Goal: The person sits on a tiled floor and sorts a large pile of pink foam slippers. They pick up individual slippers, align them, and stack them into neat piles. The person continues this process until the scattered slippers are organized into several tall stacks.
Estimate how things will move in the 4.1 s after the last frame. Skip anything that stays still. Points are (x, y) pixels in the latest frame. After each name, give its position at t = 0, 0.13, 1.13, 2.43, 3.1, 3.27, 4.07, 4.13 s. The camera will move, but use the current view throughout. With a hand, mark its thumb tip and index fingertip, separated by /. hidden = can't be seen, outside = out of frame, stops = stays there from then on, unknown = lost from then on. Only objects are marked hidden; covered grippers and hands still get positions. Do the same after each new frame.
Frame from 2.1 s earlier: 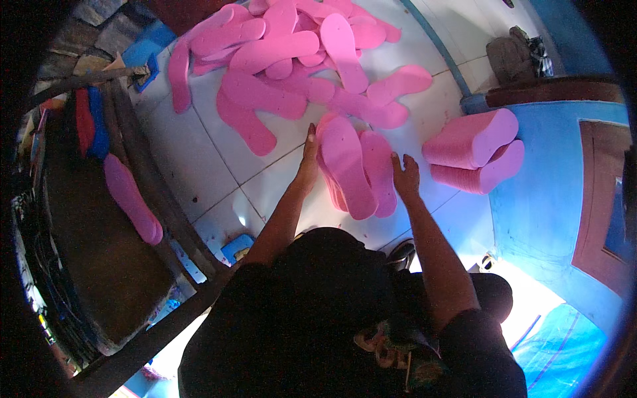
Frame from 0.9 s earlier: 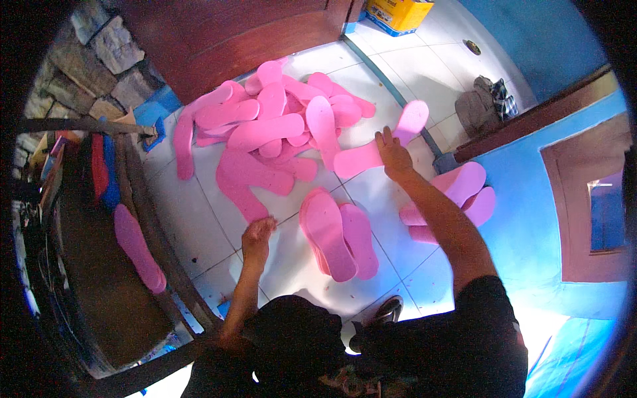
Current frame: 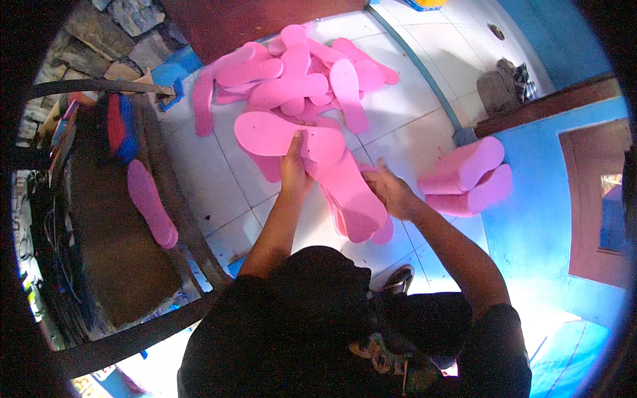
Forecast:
pink foam slipper sole: (289, 138) (314, 136) (346, 195) (346, 195) hidden hidden hidden hidden
pink foam slipper sole: (350, 195) (362, 198) (380, 200) hidden hidden hidden hidden hidden
pink foam slipper sole: (284, 129) (284, 129) (284, 129) (375, 196) (378, 185) stops
pink foam slipper sole: (267, 166) (267, 166) (267, 166) (270, 137) (346, 196) (346, 196) hidden hidden
pink foam slipper sole: (289, 90) (289, 90) (289, 90) (289, 90) (289, 90) (296, 96) (332, 108) (348, 119)
pink foam slipper sole: (296, 63) (296, 63) (296, 63) (296, 63) (296, 63) (296, 63) (308, 164) (300, 166)
left hand: (300, 134)/(308, 128) (318, 135)/(319, 131) (300, 160)/(294, 138) (284, 154)/(265, 144) (316, 116)/(303, 76) (311, 113)/(299, 72) (327, 168)/(319, 148) (322, 167)/(316, 147)
right hand: (366, 175)/(349, 175) (371, 181)/(366, 173) (377, 195)/(381, 181) (372, 183)/(390, 163) (374, 196)/(410, 180) (395, 205)/(421, 180) (323, 143)/(363, 106) (340, 145)/(375, 113)

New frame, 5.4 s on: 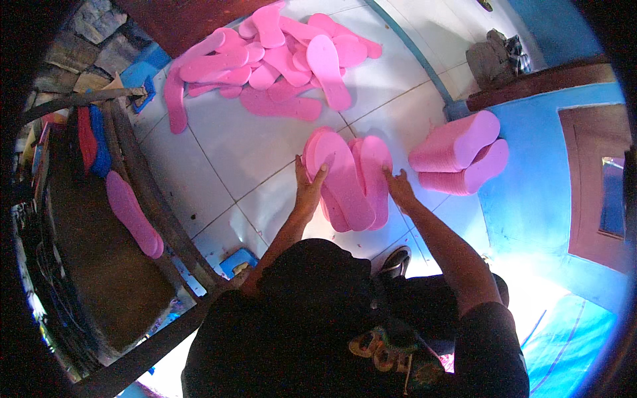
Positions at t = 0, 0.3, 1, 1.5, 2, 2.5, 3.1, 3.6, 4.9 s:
pink foam slipper sole: (340, 179) (344, 181) (338, 193) (338, 193) (338, 193) (338, 193) hidden hidden hidden
pink foam slipper sole: (328, 72) (328, 72) (328, 72) (345, 55) (360, 54) (349, 93) (331, 168) (332, 179) hidden
pink foam slipper sole: (349, 51) (349, 51) (349, 51) (349, 51) (320, 74) (318, 120) (292, 169) (350, 154) (334, 181)
left hand: (325, 166)/(298, 158) (314, 172)/(301, 165) (250, 166)/(222, 162) (250, 171)/(224, 165) (250, 170)/(223, 164) (314, 143)/(320, 135) (288, 186)/(309, 189) (309, 174)/(303, 165) (235, 89)/(236, 54)
right hand: (379, 170)/(395, 169) (365, 171)/(386, 156) (325, 105)/(347, 87) (334, 52)/(343, 72) (351, 52)/(357, 52) (356, 95)/(348, 93) (318, 189)/(340, 146) (352, 174)/(363, 143) (427, 204)/(433, 170)

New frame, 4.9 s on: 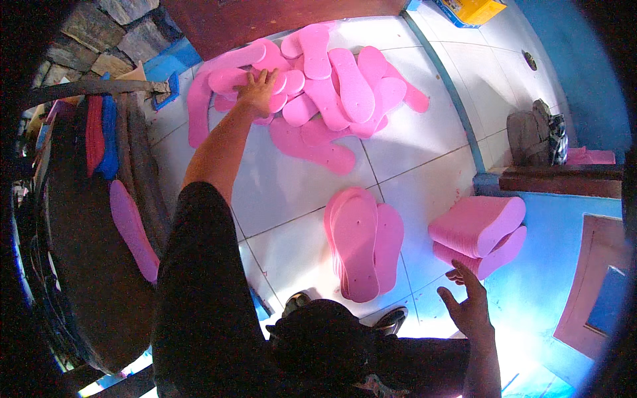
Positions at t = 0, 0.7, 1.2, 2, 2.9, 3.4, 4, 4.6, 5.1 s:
pink foam slipper sole: (245, 82) (309, 91) (463, 114) (380, 231) (409, 295) hidden hidden hidden hidden
pink foam slipper sole: hidden (183, 70) (286, 149) (314, 133) (435, 172) (381, 233) (393, 223) (389, 253) (389, 253)
pink foam slipper sole: hidden hidden hidden (410, 312) (415, 360) (431, 364) (405, 381) (398, 353) outside
left hand: (265, 111)/(273, 71) (225, 94)/(226, 54) (243, 92)/(256, 82) (280, 94)/(296, 99) (343, 129)/(366, 136) (350, 124)/(369, 137) (358, 119)/(381, 149) (402, 182)/(402, 188) (358, 110)/(421, 125)
right hand: (439, 291)/(454, 261) (442, 249)/(454, 211) (466, 185)/(462, 166) (384, 192)/(384, 188) (403, 236)/(410, 200) (394, 246)/(389, 239) (405, 233)/(396, 233) (421, 252)/(438, 231) (436, 250)/(459, 210)

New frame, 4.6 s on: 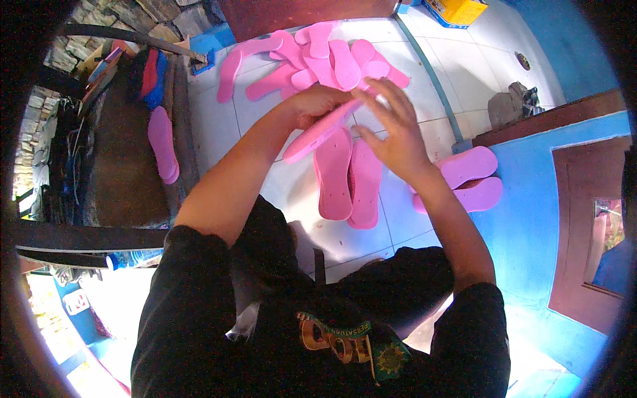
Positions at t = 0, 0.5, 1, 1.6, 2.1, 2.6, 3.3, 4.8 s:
pink foam slipper sole: (323, 129) (376, 95) (377, 116) (184, 119) (140, 147) (161, 145) stops
pink foam slipper sole: (271, 84) (271, 84) (271, 84) (271, 84) (271, 84) (271, 84) (290, 75) (407, 120)
left hand: (357, 93)/(361, 103) (319, 39)/(361, 54) (356, 55)/(374, 69) (180, 106)/(181, 108) (166, 137)/(148, 134) (236, 96)/(215, 82) (310, 81)/(282, 75) (339, 58)/(364, 81)
right hand: (364, 124)/(362, 92) (369, 114)/(385, 93) (369, 113)/(390, 78) (407, 118)/(414, 109) (396, 130)/(400, 123) (462, 188)/(465, 183) (445, 192)/(453, 189) (473, 94)/(462, 87)

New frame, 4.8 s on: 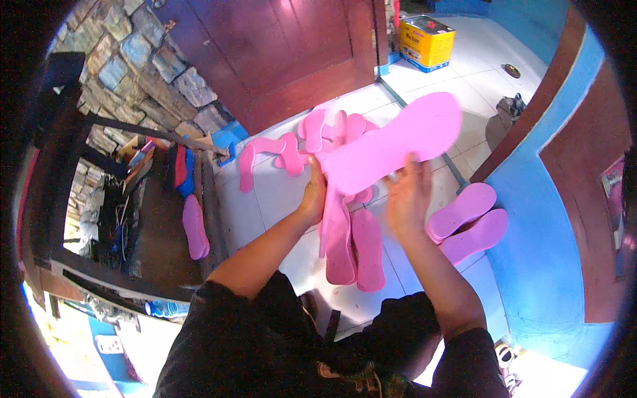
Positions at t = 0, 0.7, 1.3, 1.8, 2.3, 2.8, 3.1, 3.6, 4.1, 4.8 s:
pink foam slipper sole: (393, 142) (372, 247) (397, 179) (372, 247) stops
pink foam slipper sole: (327, 204) (322, 179) (349, 215) (328, 199) (329, 231) (358, 220) (354, 213) (340, 246) (339, 244) (333, 242)
pink foam slipper sole: (325, 187) (325, 187) (325, 187) (325, 187) (325, 187) (325, 187) (325, 187) (325, 187) (325, 187) (322, 171)
left hand: (309, 156)/(344, 166) (303, 142)/(338, 162) (356, 172)/(362, 193) (329, 168)/(330, 176) (325, 210)/(327, 214) (346, 208)/(351, 211) (359, 198)/(365, 201) (328, 192)/(317, 207) (330, 195)/(324, 220) (333, 166)/(321, 175)
right hand: (417, 153)/(414, 148) (383, 248)/(390, 247) (401, 170)/(391, 172) (384, 239)/(387, 241) (393, 238)/(395, 239) (357, 230)/(359, 221) (351, 239)/(365, 217) (340, 261)/(354, 240) (349, 263)/(351, 250) (361, 234)/(362, 217)

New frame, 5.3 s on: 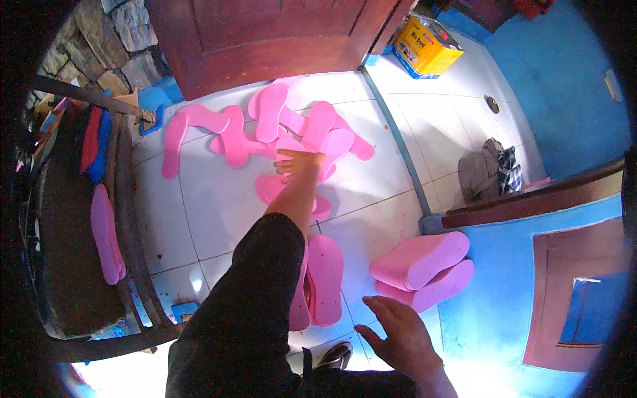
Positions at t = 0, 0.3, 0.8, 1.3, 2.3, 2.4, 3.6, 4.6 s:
pink foam slipper sole: (296, 157) (309, 166) (368, 305) (332, 283) (329, 275) (327, 273) (333, 275) (333, 275)
pink foam slipper sole: hidden hidden (376, 254) (258, 264) (292, 275) (293, 275) (302, 273) (302, 273)
pink foam slipper sole: (335, 149) (335, 149) (335, 149) (335, 149) (335, 149) (335, 149) (335, 149) (232, 135)
pink foam slipper sole: (318, 123) (318, 123) (318, 123) (318, 123) (318, 123) (318, 123) (318, 123) (287, 72)
left hand: (324, 153)/(277, 153) (305, 137)/(293, 142) (335, 253)/(340, 224) (267, 192)/(264, 200) (293, 263)/(278, 245) (291, 264)/(281, 245) (325, 171)/(319, 134) (243, 154)/(252, 142)
right hand: (360, 329)/(370, 299) (362, 329)/(371, 302) (391, 270)/(404, 240) (323, 295)/(354, 282) (336, 282)/(346, 268) (333, 281)/(343, 266) (383, 356)/(395, 341) (320, 236)/(336, 207)

